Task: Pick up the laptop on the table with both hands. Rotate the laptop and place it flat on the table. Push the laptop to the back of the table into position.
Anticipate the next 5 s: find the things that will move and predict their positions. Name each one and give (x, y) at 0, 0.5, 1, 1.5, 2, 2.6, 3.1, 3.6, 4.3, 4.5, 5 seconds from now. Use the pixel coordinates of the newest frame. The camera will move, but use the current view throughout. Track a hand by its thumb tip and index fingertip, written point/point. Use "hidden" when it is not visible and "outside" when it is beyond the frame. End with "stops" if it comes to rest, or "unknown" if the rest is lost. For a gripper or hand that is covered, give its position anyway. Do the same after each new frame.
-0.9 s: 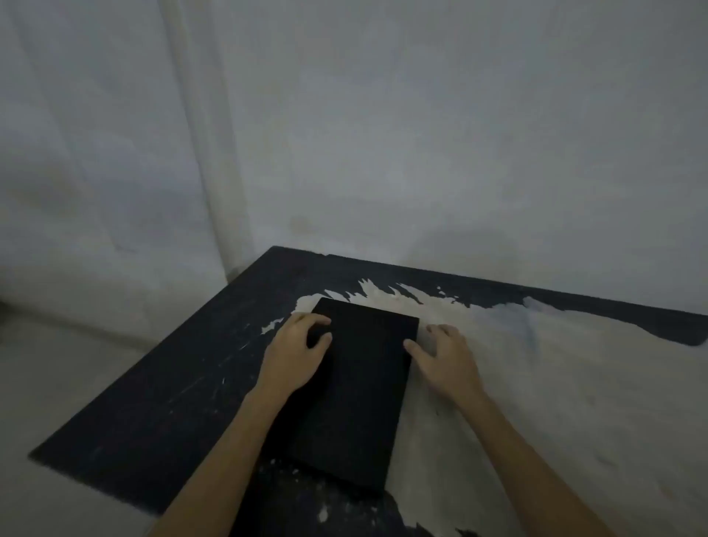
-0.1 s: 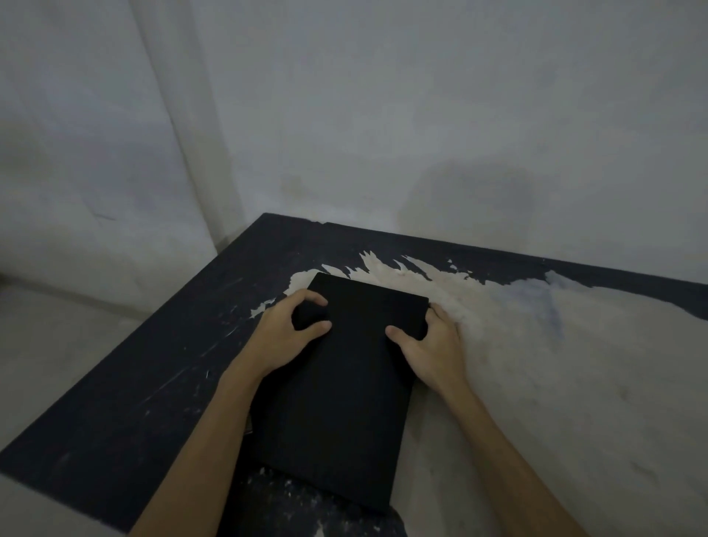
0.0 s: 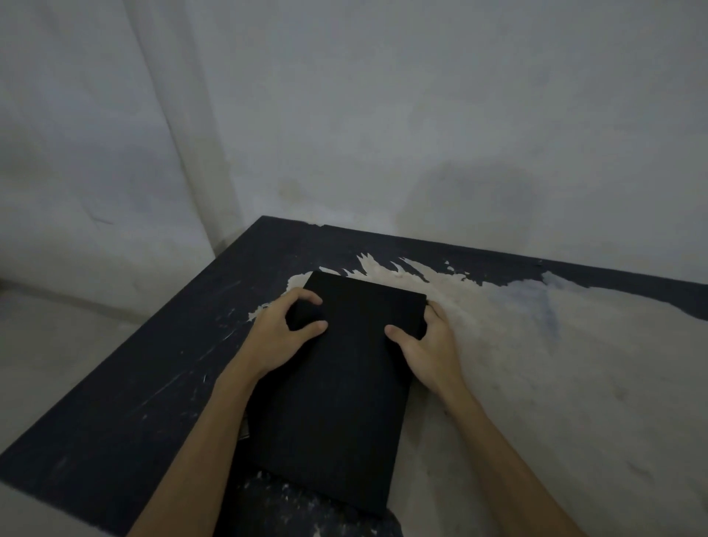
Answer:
black ThinkPad laptop: (335, 380) (348, 365) (443, 348) (467, 318) (449, 274) (500, 290) (498, 309) (500, 300) (506, 306) stops
left hand: (322, 324)/(319, 306) (324, 306)/(322, 273) (392, 264)/(379, 248) (400, 245)/(397, 248) (367, 248)/(356, 248) (409, 251)/(409, 256) (424, 261)/(426, 268) (425, 263)/(427, 272) (440, 275)/(431, 292) (438, 274)/(417, 281) (437, 275)/(417, 272)
right hand: (386, 323)/(416, 302) (400, 300)/(432, 267) (486, 277)/(498, 242) (521, 284)/(514, 265) (535, 282)/(552, 277) (599, 281)/(603, 272) (583, 290)/(587, 278) (564, 308)/(575, 293) (574, 313)/(591, 308) (578, 314)/(595, 311) (572, 317)/(594, 321)

